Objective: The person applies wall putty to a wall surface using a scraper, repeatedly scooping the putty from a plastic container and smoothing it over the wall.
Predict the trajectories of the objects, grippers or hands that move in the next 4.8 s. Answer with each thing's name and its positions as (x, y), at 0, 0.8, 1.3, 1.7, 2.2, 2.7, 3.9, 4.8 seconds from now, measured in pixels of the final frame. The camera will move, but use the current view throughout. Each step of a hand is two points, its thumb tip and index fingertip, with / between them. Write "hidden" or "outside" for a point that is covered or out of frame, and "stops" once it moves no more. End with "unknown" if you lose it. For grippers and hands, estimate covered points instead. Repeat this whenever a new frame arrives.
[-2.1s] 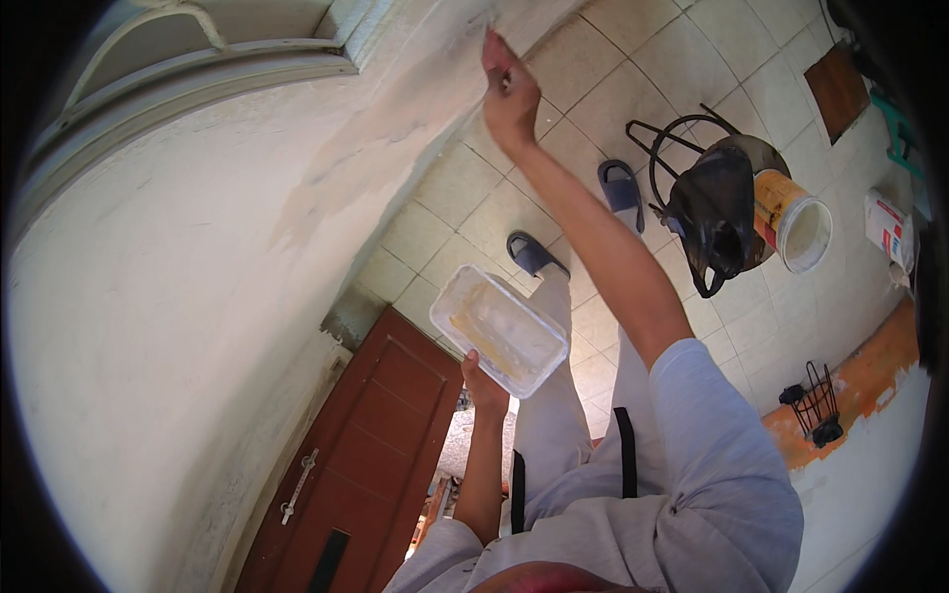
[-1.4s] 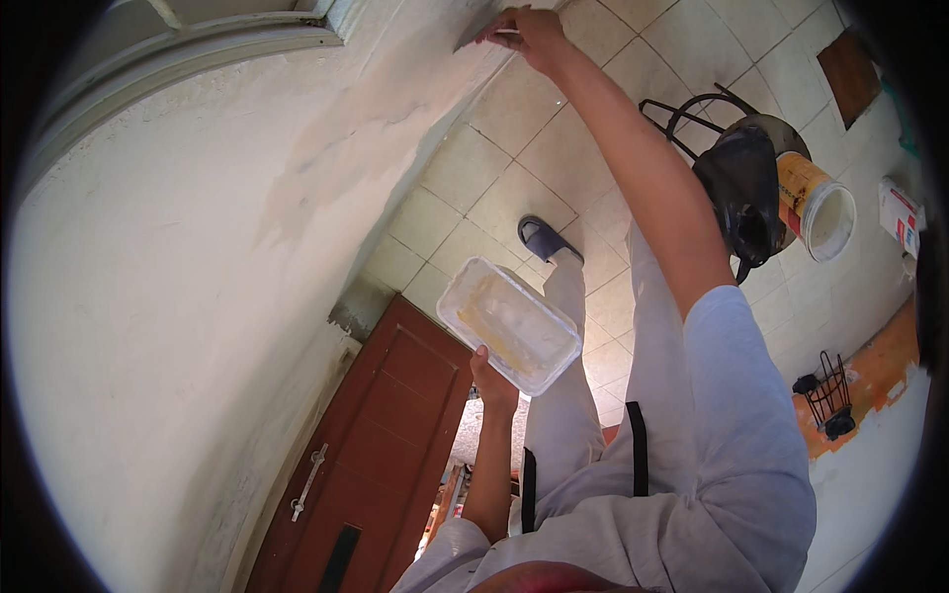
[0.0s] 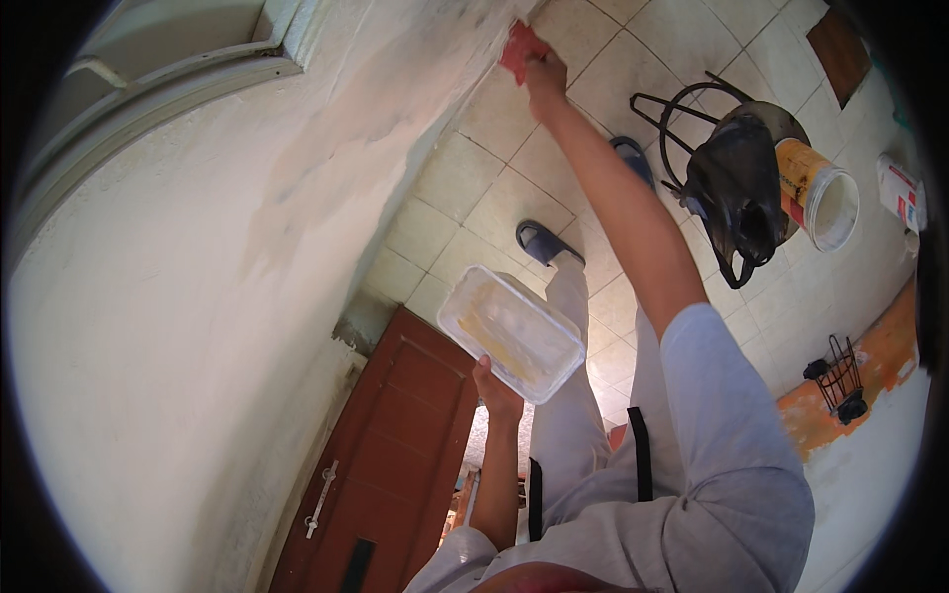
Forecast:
red putty scraper: (519, 49) (524, 58) (488, 41) (424, 111) outside (436, 41) (400, 72) (555, 21)
right hand: (523, 51)/(519, 34) (521, 59)/(514, 39) (491, 44)/(485, 23) (447, 108)/(443, 93) outside (438, 49)/(435, 37) (395, 83)/(401, 49) (561, 7)/(553, 5)

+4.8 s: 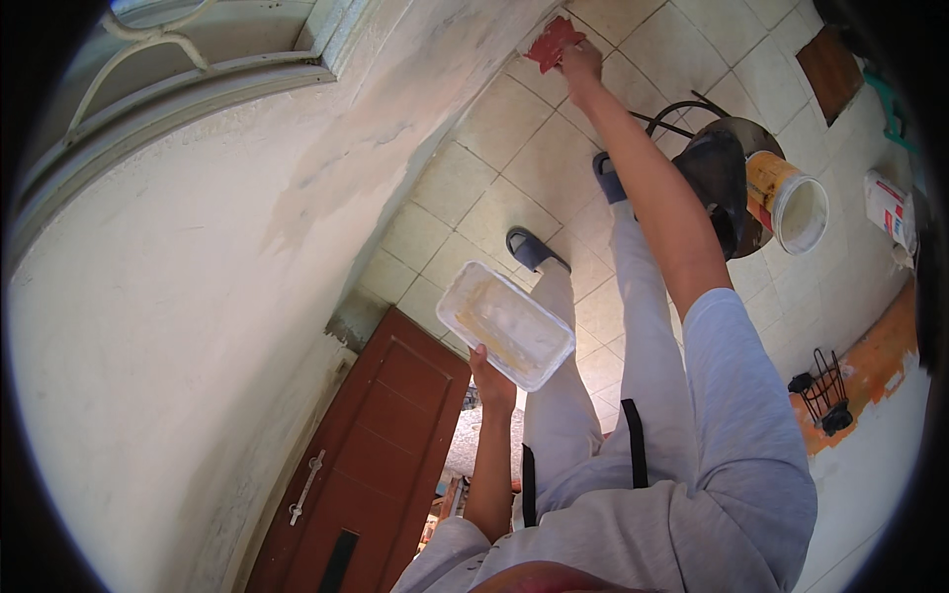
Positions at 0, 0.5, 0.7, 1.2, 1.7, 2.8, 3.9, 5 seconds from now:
clear plastic putty container: (506, 326) (511, 322) (513, 318) (473, 343) (384, 526) outside (374, 577) outside
red putty scraper: (552, 44) (433, 106) (468, 145) (516, 383) outside outside outside outside
left hand: (479, 347)/(485, 322) (482, 343)/(490, 319) (485, 341)/(485, 311) (438, 388)/(407, 313) (371, 563)/(311, 465) outside/(297, 535) outside/(298, 508) outside/(303, 539)
right hand: (558, 33)/(552, 30) (455, 108)/(449, 101) (510, 144)/(499, 133) (616, 410)/(603, 360) outside outside outside unknown

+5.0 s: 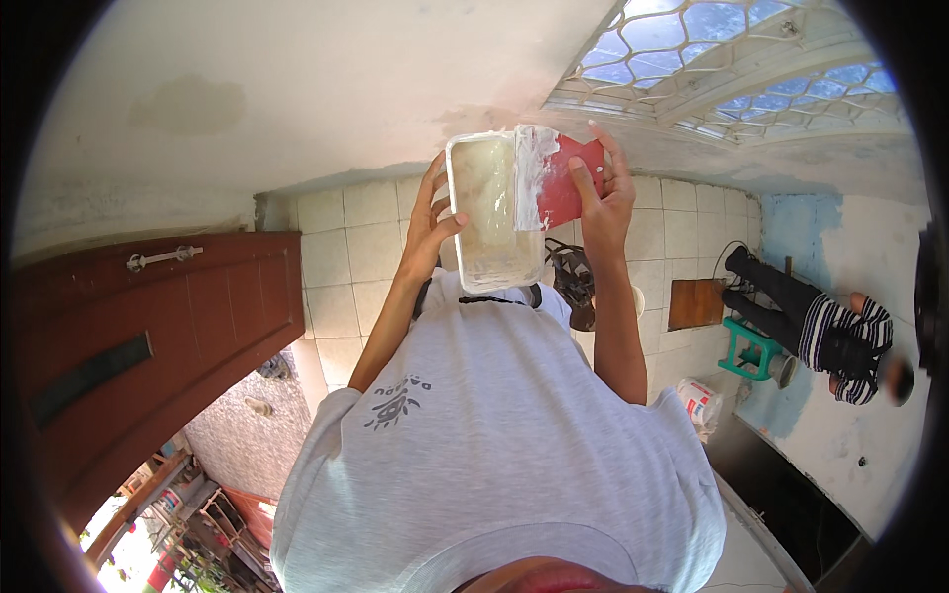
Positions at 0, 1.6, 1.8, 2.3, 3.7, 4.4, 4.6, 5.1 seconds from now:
red putty scraper: (556, 178) (557, 182) (538, 204) (557, 183) (551, 202) (550, 169) (562, 170) (576, 172)
right hand: (573, 164)/(587, 131) (589, 173)/(588, 160) (568, 183)/(567, 168) (590, 165)/(588, 154) (585, 181)/(581, 168) (577, 167)/(575, 159) (600, 163)/(597, 155) (609, 168)/(609, 159)

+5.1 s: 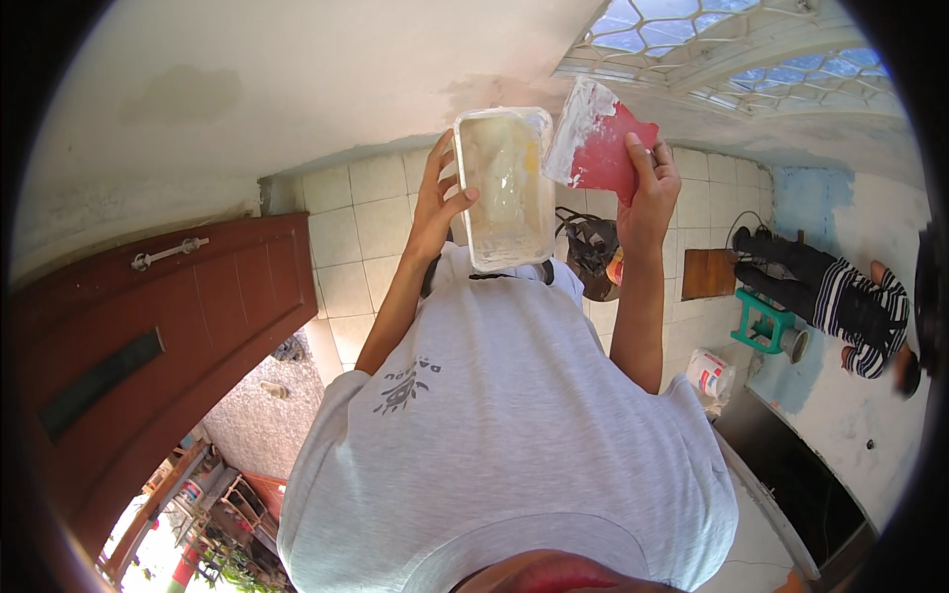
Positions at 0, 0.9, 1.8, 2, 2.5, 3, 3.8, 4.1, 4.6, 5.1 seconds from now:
clear plastic putty container: (506, 188) (512, 198) (509, 192) (508, 191) (504, 190) (479, 181) (442, 198) (439, 202) (437, 204) (436, 187)
red putty scraper: (598, 141) (580, 135) (582, 144) (576, 144) (568, 154) (546, 184) (493, 158) (480, 154) (475, 162) (502, 150)
left hand: (479, 194)/(450, 134) (492, 204)/(457, 139) (486, 196)/(448, 141) (485, 198)/(445, 143) (486, 196)/(445, 144) (449, 179)/(432, 141) (426, 210)/(390, 155) (432, 217)/(383, 162) (447, 226)/(383, 165) (427, 200)/(380, 165)
right hand: (633, 138)/(631, 128) (613, 127)/(613, 117) (611, 142)/(619, 136) (600, 147)/(611, 145) (590, 163)/(603, 163) (557, 214)/(568, 189) (509, 169)/(548, 145) (497, 166)/(527, 149) (490, 171)/(520, 155) (523, 160)/(539, 143)

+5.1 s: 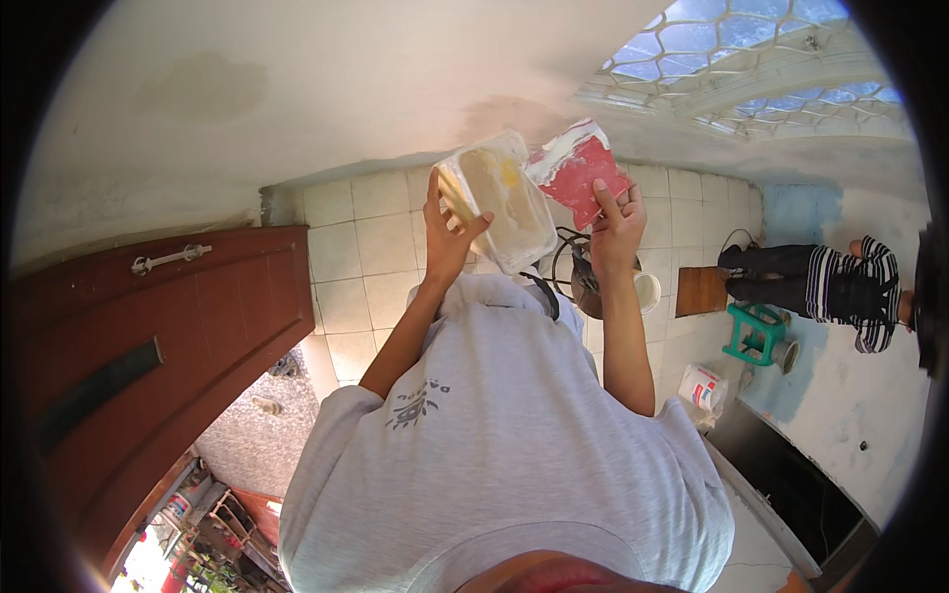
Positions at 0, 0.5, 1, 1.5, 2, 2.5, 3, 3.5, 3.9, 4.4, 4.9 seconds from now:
clear plastic putty container: (498, 202) (515, 182) (583, 202) (585, 197) (588, 192) (606, 202) (612, 211) (610, 216) (611, 214) (615, 215) (615, 220)
red putty scraper: (578, 170) (593, 165) (620, 163) (638, 172) (597, 183) (600, 209) (608, 216) (624, 222) (620, 218) (605, 221) (601, 225)
left hand: (491, 214)/(434, 174) (495, 186)/(470, 163) (577, 202)/(528, 168) (583, 203)/(527, 174) (596, 220)/(538, 176) (605, 232)/(549, 185) (610, 240)/(554, 193) (612, 240)/(557, 193) (612, 239)/(556, 195) stops
right hand: (603, 182)/(611, 167) (618, 178)/(613, 163) (629, 174)/(633, 170) (652, 183)/(652, 177) (602, 202)/(601, 191) (611, 214)/(606, 201) (616, 228)/(614, 221) (629, 234)/(632, 223) (630, 234)/(630, 218) (615, 238)/(612, 222) (618, 242)/(609, 211)

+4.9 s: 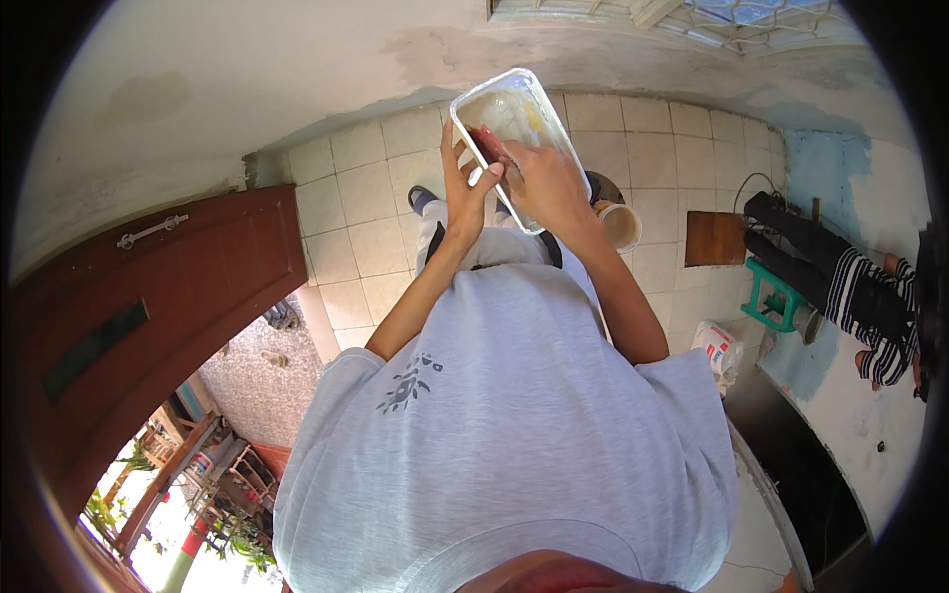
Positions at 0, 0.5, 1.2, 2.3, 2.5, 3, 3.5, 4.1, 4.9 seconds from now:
clear plastic putty container: (515, 139) (486, 150) (497, 138) (487, 134) (488, 137) (478, 133) (484, 131) (493, 134) (484, 132)
red putty scraper: (489, 147) (508, 125) (488, 141) (469, 139) (477, 129) (483, 120) (471, 132) stops
left hand: (506, 169)/(449, 123) (481, 171)/(443, 126) (479, 166)/(447, 121) (466, 165)/(432, 119) (474, 165)/(438, 116) (467, 157)/(426, 116) (477, 161)/(431, 115) (475, 161)/(435, 115) (467, 160)/(428, 116)
right hand: (515, 166)/(500, 128) (517, 155)/(517, 139) (506, 170)/(513, 169) (493, 161)/(501, 156) (495, 162)/(502, 154) (498, 145)/(507, 142) (491, 155)/(497, 148) (490, 157)/(495, 152) (496, 166)/(498, 150)

